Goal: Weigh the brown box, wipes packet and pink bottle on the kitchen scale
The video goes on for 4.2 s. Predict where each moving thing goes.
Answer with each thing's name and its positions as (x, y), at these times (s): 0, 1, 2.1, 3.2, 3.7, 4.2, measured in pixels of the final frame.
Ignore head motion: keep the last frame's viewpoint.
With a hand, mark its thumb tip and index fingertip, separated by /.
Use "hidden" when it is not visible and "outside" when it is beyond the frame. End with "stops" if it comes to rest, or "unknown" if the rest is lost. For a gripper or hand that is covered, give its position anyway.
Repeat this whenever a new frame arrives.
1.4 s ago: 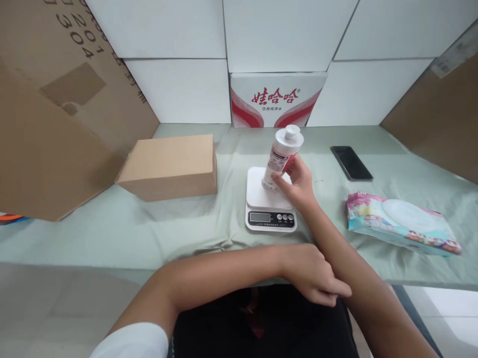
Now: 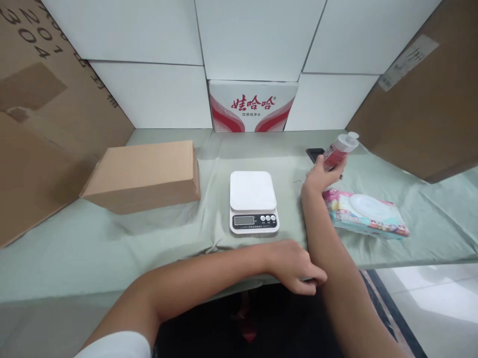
pink and white bottle: (336, 155) (336, 158) (336, 158) (336, 158) (330, 153) (316, 143)
small brown cardboard box: (144, 176) (163, 166) (258, 172) (125, 185) stops
right hand: (322, 156)/(344, 151) (192, 186)/(215, 152) (298, 188)/(310, 162) (240, 197)/(245, 168) (318, 155)/(341, 145) (293, 156)/(301, 152)

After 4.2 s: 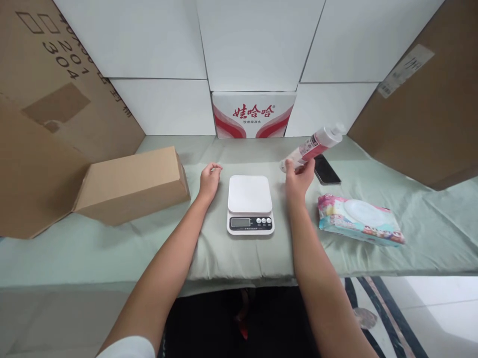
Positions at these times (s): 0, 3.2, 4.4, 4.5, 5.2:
pink and white bottle: (312, 149) (322, 160) stops
colorful wet wipes packet: (360, 219) (345, 214) (253, 185) stops
left hand: (222, 169)/(221, 170) (222, 170)/(222, 170) (217, 163)/(220, 167) (220, 165)/(224, 164) (246, 207)/(248, 169)
right hand: (289, 161)/(298, 157) (348, 231)/(339, 197) (263, 200)/(264, 160) (270, 201)/(278, 164) (268, 199)/(274, 167)

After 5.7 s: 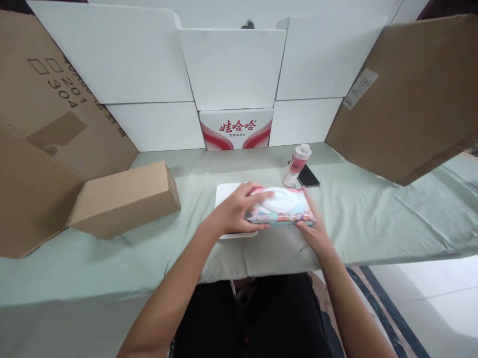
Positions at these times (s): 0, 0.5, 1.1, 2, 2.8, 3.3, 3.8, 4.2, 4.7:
small brown cardboard box: (125, 198) (125, 198) (124, 196) (235, 180) stops
colorful wet wipes packet: (280, 206) (330, 207) stops
left hand: (268, 226)/(274, 193) (323, 228)/(323, 199) (56, 222)/(72, 213) (195, 195)/(203, 184) (182, 199)/(203, 193) (186, 200)/(204, 195) (187, 199)/(202, 194) stops
right hand: (294, 217)/(299, 186) (342, 211)/(345, 201) (140, 201)/(167, 175) (266, 197)/(271, 178) (275, 190)/(274, 177) (274, 192)/(270, 181) (274, 190)/(271, 178) stops

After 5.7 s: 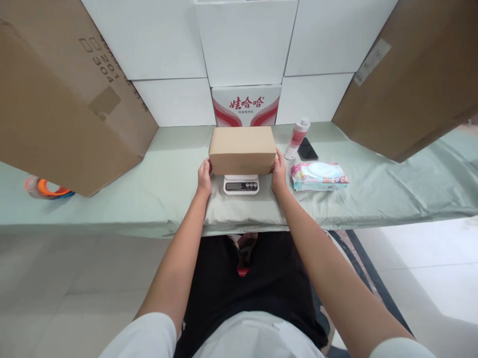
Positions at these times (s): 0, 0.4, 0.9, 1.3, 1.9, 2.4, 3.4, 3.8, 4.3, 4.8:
pink and white bottle: (297, 138) (297, 138) (297, 138) (297, 138) (297, 138) (297, 138) (297, 137) (298, 136) (250, 136) (241, 145)
small brown cardboard box: (242, 150) (243, 149) (243, 149) (241, 149) (242, 150) (184, 143) (164, 153) stops
left hand: (205, 160)/(214, 157) (205, 160)/(215, 156) (205, 160)/(215, 156) (206, 160)/(215, 157) (211, 162)/(215, 155) (169, 165)/(161, 157) (212, 157)/(215, 158) (219, 157)/(222, 158) stops

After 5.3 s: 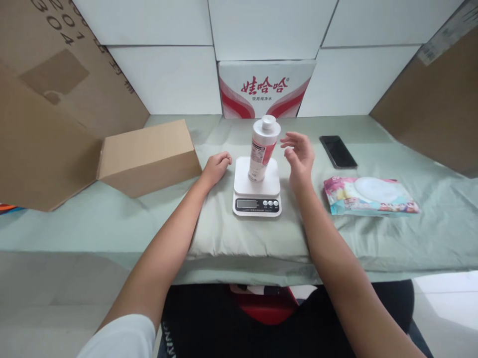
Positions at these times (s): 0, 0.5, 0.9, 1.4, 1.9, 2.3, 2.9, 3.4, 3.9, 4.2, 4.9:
pink and white bottle: (263, 149) (262, 149) (312, 126) (340, 138) stops
colorful wet wipes packet: (370, 196) (370, 196) (370, 196) (370, 196) (370, 196) (370, 196) (356, 182) (257, 154) (262, 165) stops
left hand: (227, 162)/(229, 165) (227, 163)/(229, 166) (227, 162)/(230, 166) (227, 162)/(229, 166) (225, 161)/(228, 165) (287, 194)/(296, 190) (349, 202)/(337, 153) (246, 167)/(231, 129) (249, 181)/(241, 146) (249, 182)/(241, 146) (215, 163)/(225, 136)
right hand: (286, 149)/(284, 135) (254, 167)/(260, 152) (289, 143)/(306, 131) (322, 148)/(344, 139) (316, 145)/(345, 130) (405, 215)/(419, 201) (387, 187)/(380, 170) (281, 167)/(287, 139) (280, 175)/(290, 150) (277, 175)/(288, 150) (304, 163)/(304, 142)

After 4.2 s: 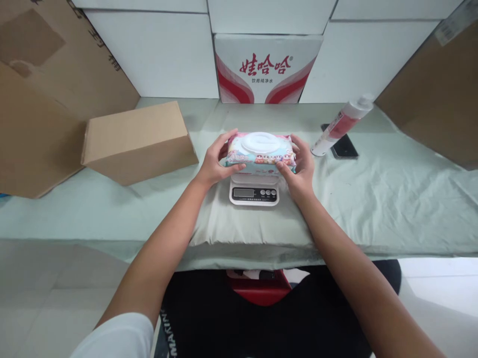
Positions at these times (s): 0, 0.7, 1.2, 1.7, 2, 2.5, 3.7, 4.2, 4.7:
colorful wet wipes packet: (258, 154) (259, 153) (258, 154) (259, 153) (274, 157) (391, 186) (376, 185) stops
left hand: (246, 170)/(239, 131) (210, 149)/(222, 120) (238, 179)/(239, 131) (242, 174)/(238, 130) (262, 183)/(256, 132) (382, 207)/(381, 163) (170, 173)/(175, 175) stops
right hand: (277, 163)/(289, 136) (305, 150)/(305, 129) (294, 161)/(287, 133) (276, 170)/(283, 136) (298, 173)/(305, 140) (434, 194)/(425, 176) (419, 190)/(408, 179) (418, 190)/(406, 180) (415, 191)/(406, 177)

